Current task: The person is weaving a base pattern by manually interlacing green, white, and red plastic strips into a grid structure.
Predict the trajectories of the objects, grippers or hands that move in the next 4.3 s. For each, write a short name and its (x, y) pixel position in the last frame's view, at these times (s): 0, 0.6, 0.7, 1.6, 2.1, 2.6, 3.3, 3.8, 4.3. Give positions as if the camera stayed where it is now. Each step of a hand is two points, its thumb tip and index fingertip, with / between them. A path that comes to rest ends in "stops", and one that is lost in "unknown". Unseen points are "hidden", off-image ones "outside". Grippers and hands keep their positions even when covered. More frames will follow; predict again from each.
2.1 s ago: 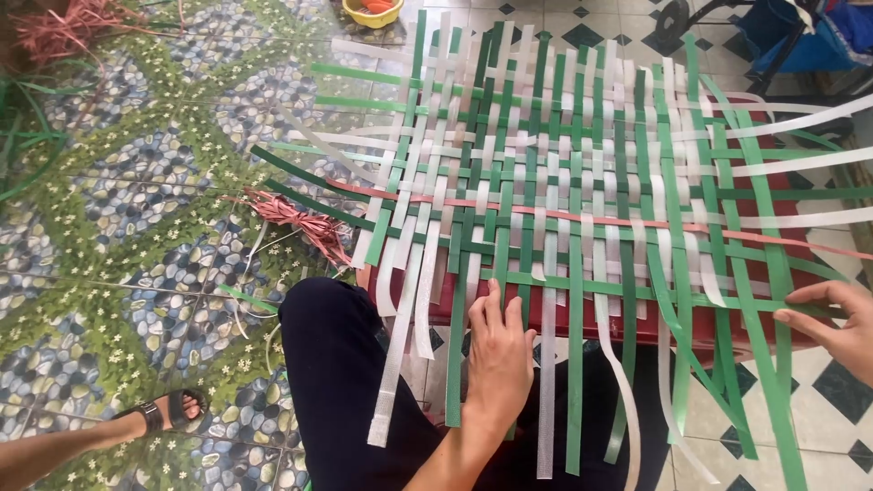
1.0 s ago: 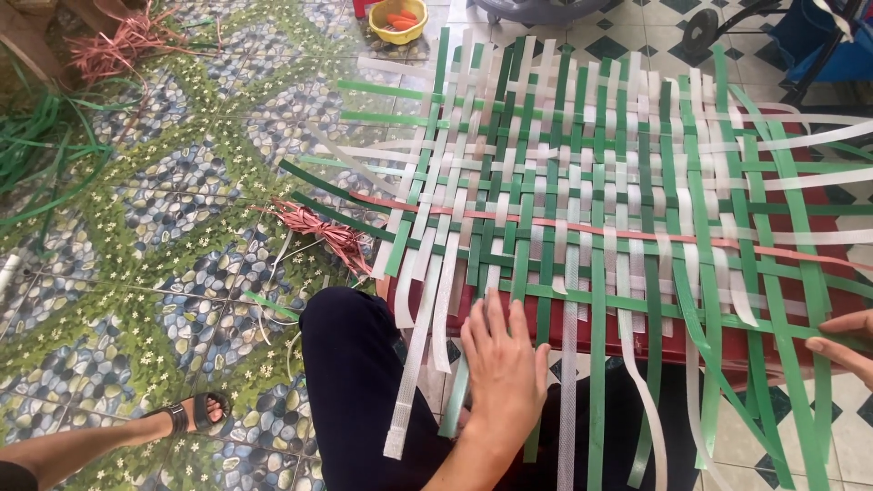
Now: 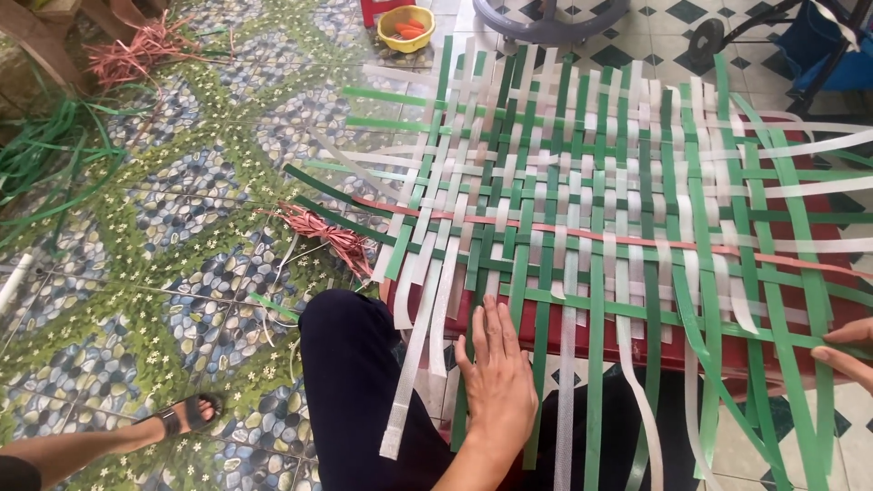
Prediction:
left hand: (523, 355)/(501, 305) (487, 316)/(499, 291) (478, 312)/(497, 280) (490, 291)/(496, 301) (502, 281)/(499, 300) (498, 290)/(506, 278) (502, 285)/(500, 288) (503, 290)/(502, 283) (542, 320)/(558, 304)
right hand: (809, 351)/(825, 340) (824, 356)/(831, 344) (821, 358)/(829, 344) (818, 356)/(829, 345) (822, 359)/(826, 347) (821, 358)/(829, 346) (818, 362)/(826, 345) (813, 349)/(819, 335) (799, 351)/(798, 337)

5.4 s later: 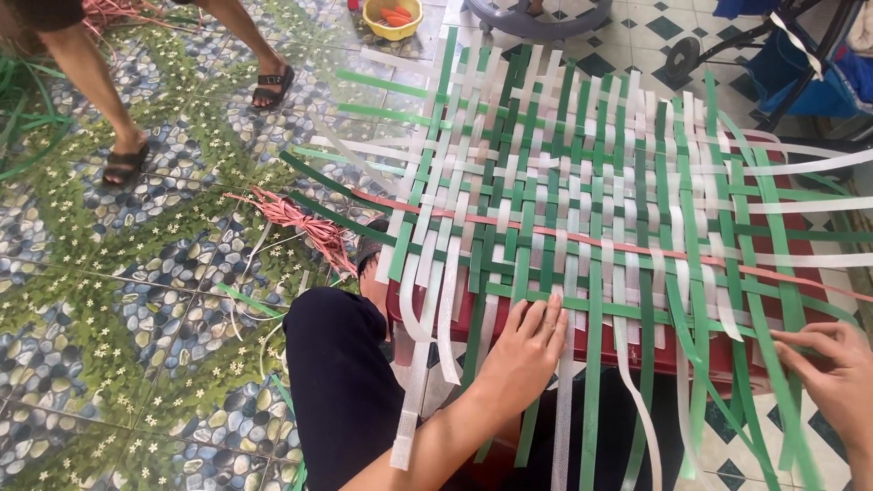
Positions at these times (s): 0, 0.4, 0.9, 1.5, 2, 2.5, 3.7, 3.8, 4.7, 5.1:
left hand: (546, 348)/(567, 313) (495, 358)/(489, 350) (478, 346)/(479, 354) (478, 321)/(489, 330) (459, 369)/(460, 377) unknown
right hand: (778, 350)/(777, 331) (793, 341)/(781, 330) (505, 317)/(499, 282) (501, 310)/(494, 293) (747, 315)/(719, 272) (859, 350)/(866, 351) (835, 357)/(837, 361) (835, 356)/(835, 361) (828, 341)/(834, 359) (565, 342)/(562, 320)

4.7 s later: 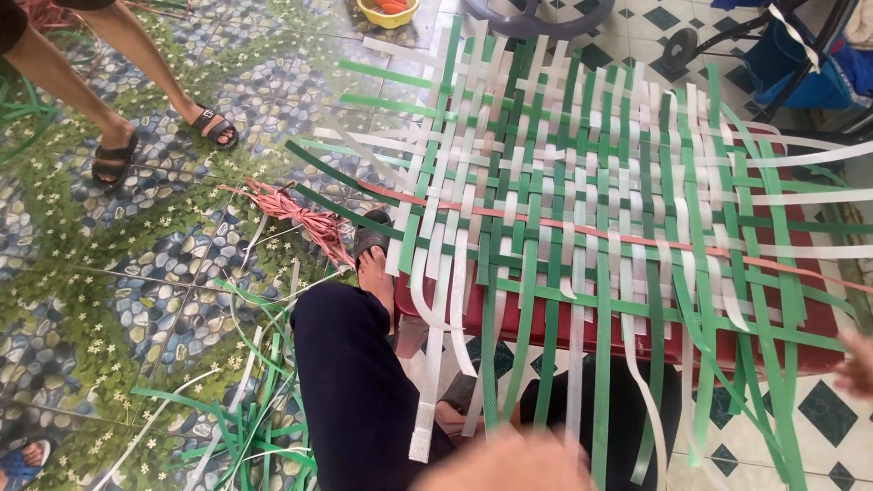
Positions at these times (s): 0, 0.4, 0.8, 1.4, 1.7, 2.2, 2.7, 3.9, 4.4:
left hand: (555, 475)/(585, 448) (416, 109)/(446, 123) (484, 301)/(489, 284) (467, 293)/(485, 281) (465, 290)/(481, 287) (460, 284)/(476, 288) (475, 285)/(475, 288) (475, 280)/(475, 280) (481, 280)/(481, 279)
right hand: (823, 327)/(828, 345) (575, 331)/(571, 310) (543, 300)/(543, 285) stops

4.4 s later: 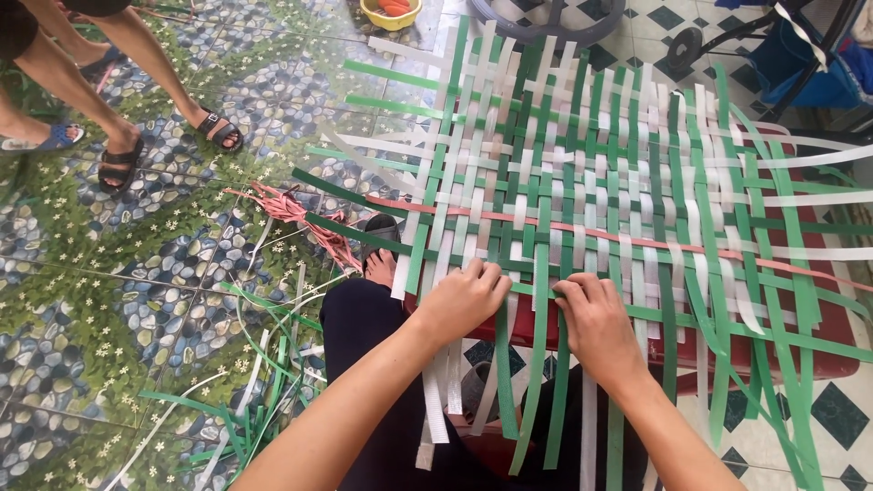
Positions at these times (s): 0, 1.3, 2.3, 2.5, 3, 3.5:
left hand: (492, 285)/(492, 284) (488, 303)/(492, 277) (509, 315)/(489, 289) stops
right hand: (558, 301)/(556, 290) (552, 303)/(552, 294) (616, 316)/(615, 294) (621, 327)/(624, 305) (633, 321)/(635, 309) (631, 322)/(635, 305)

